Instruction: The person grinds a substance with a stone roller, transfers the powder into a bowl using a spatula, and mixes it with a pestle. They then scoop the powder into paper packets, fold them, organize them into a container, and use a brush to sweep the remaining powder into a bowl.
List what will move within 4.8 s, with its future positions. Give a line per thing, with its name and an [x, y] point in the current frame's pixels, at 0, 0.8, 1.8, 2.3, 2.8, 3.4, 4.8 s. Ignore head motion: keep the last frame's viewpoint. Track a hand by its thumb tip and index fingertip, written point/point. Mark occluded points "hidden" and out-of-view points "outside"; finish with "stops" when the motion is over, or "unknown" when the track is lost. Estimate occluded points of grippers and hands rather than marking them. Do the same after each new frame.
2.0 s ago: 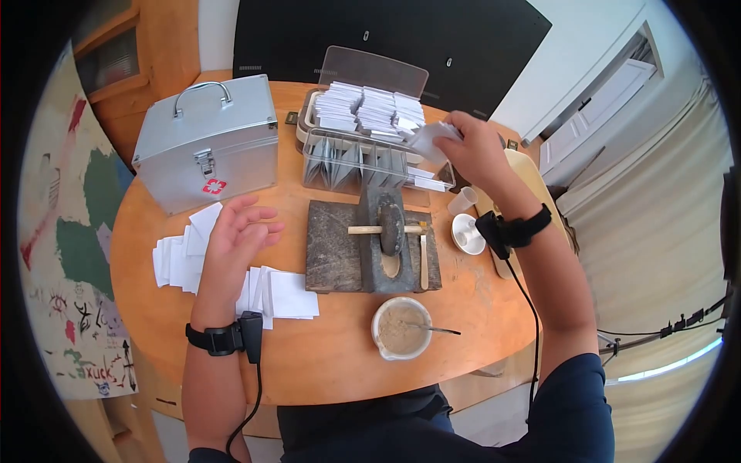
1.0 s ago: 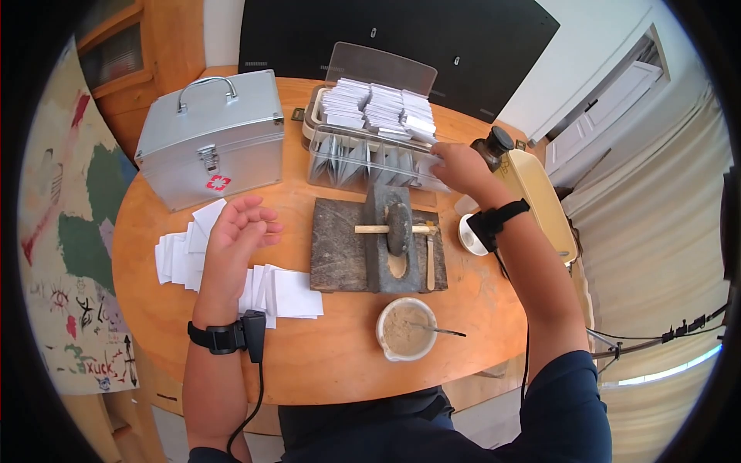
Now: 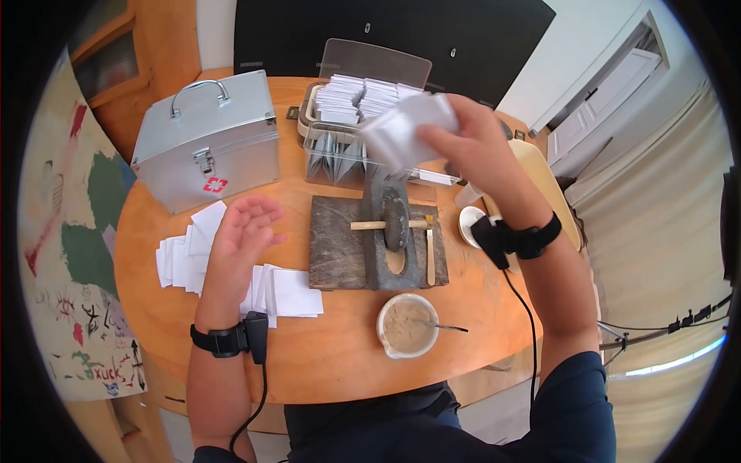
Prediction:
stack of white paper packets: [405, 133] [276, 210] [269, 212] stops
folded white paper packet: [433, 177] [433, 177] [425, 176] [420, 173] [425, 174] [429, 171] [276, 202]
left hand: [267, 228]/[265, 199] [273, 223]/[268, 200] [261, 216]/[265, 200] stops
right hand: [418, 133]/[412, 117] [285, 208]/[281, 182] [437, 181]/[432, 175] [436, 182]/[433, 177] [437, 183]/[427, 167] [439, 181]/[434, 165] [307, 189]/[308, 168]

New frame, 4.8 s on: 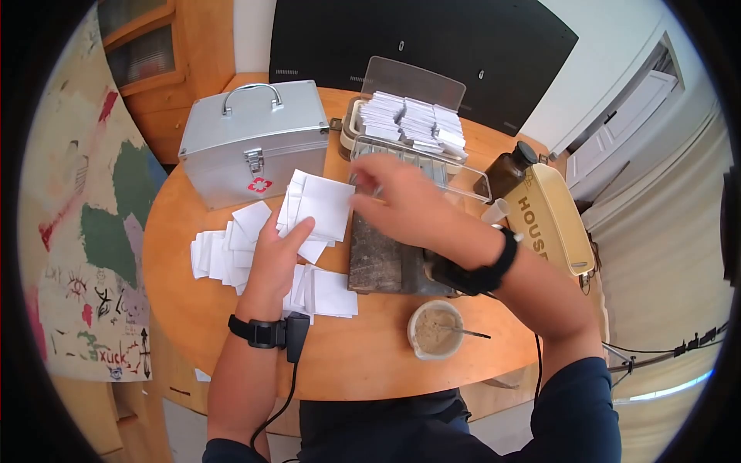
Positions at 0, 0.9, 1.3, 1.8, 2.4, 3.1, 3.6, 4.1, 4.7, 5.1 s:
right hand: [361, 196]/[363, 177] [515, 253]/[508, 259] [509, 260]/[505, 262] stops

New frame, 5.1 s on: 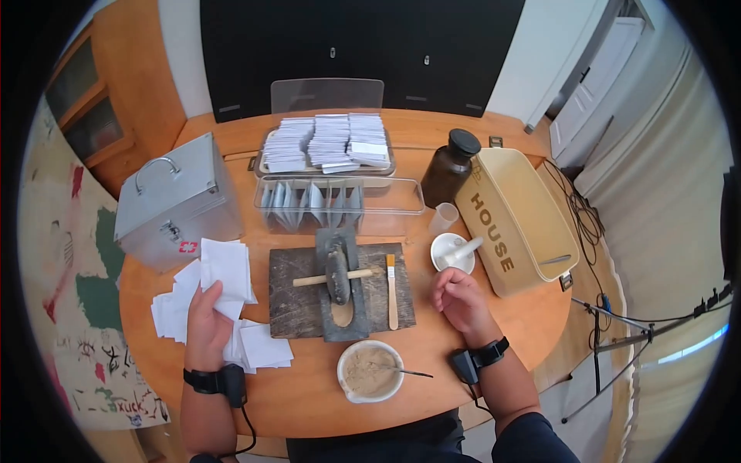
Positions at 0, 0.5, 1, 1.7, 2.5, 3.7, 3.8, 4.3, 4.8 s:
right hand: [448, 284]/[443, 285] [446, 284]/[442, 286] [446, 287]/[441, 287] [387, 219]/[386, 210] [371, 226]/[369, 224] [336, 179]/[327, 173] [336, 177]/[328, 173] [332, 183]/[333, 179] [340, 172]/[336, 168]

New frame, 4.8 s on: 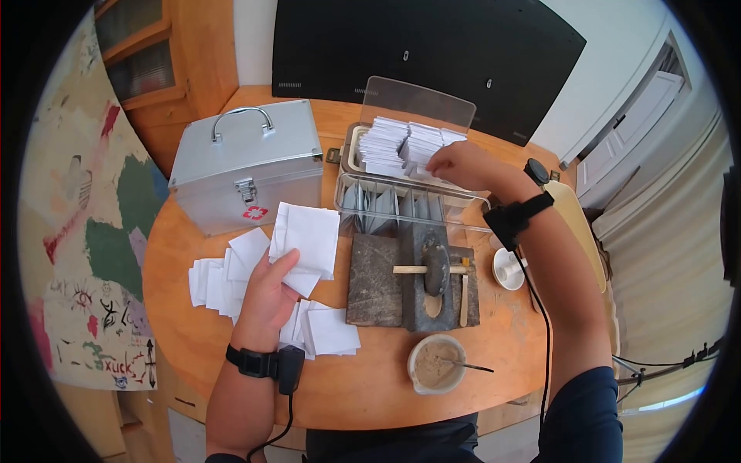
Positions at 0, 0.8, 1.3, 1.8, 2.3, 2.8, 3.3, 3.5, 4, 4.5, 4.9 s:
row of white paper packets: [454, 138] [454, 138] [456, 155] [450, 151] [460, 156] [457, 162] [466, 156] stops
right hand: [438, 173]/[432, 169] [480, 161]/[478, 169] [471, 168]/[466, 148] [456, 169]/[453, 133] [468, 154]/[460, 138] [456, 163]/[447, 143] [471, 187]/[469, 137] [472, 182]/[476, 145] [468, 171]/[467, 163] [466, 168]/[476, 153] [467, 161]/[470, 148]

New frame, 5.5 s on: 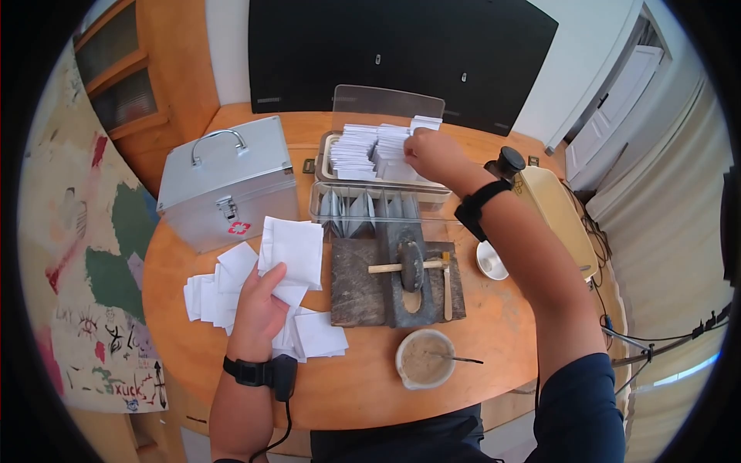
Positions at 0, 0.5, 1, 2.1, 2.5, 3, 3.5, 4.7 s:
stack of white paper packets: [292, 255] [294, 255] [295, 256] [294, 253] [300, 254] [301, 264] [450, 186] [357, 331]
left hand: [281, 266]/[283, 242] [282, 266]/[285, 242] [284, 266]/[287, 244] [283, 266]/[288, 241] [289, 270]/[287, 241] [299, 283]/[293, 244] [287, 270]/[290, 245] [345, 361]/[322, 292]
right hand: [409, 160]/[410, 157] [395, 159]/[396, 152] [366, 156]/[376, 152] [448, 196]/[444, 196] [385, 245]/[382, 218] [320, 272]/[315, 247] [458, 188]/[458, 175] [365, 350]/[367, 318]

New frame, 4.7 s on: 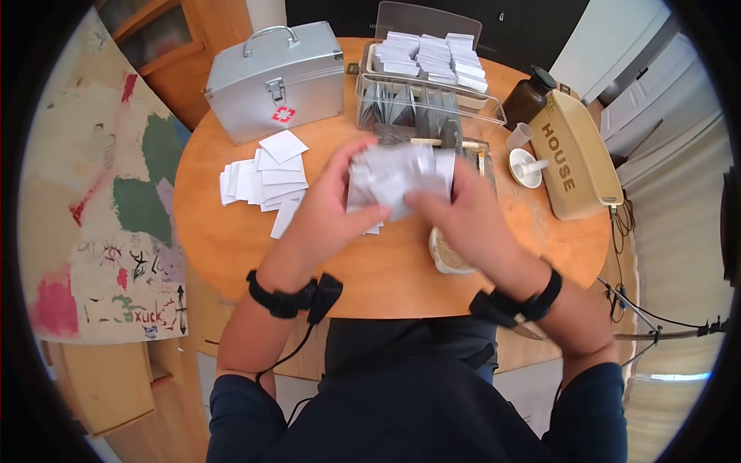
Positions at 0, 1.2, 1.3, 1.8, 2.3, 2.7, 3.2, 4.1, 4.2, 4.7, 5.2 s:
stack of white paper packets: [399, 179] [375, 259] [377, 259] [374, 257] [378, 260] stops
left hand: [386, 207]/[369, 142] [367, 285]/[353, 225] stops
right hand: [406, 198]/[410, 172] [381, 281]/[397, 224] [385, 280]/[401, 222] [394, 276]/[395, 225] [392, 279]/[415, 222] [403, 292]/[418, 241] [413, 288]/[413, 275] [404, 294]/[413, 293] [402, 292]/[411, 290] [405, 290]/[409, 287] [405, 287]/[413, 280]

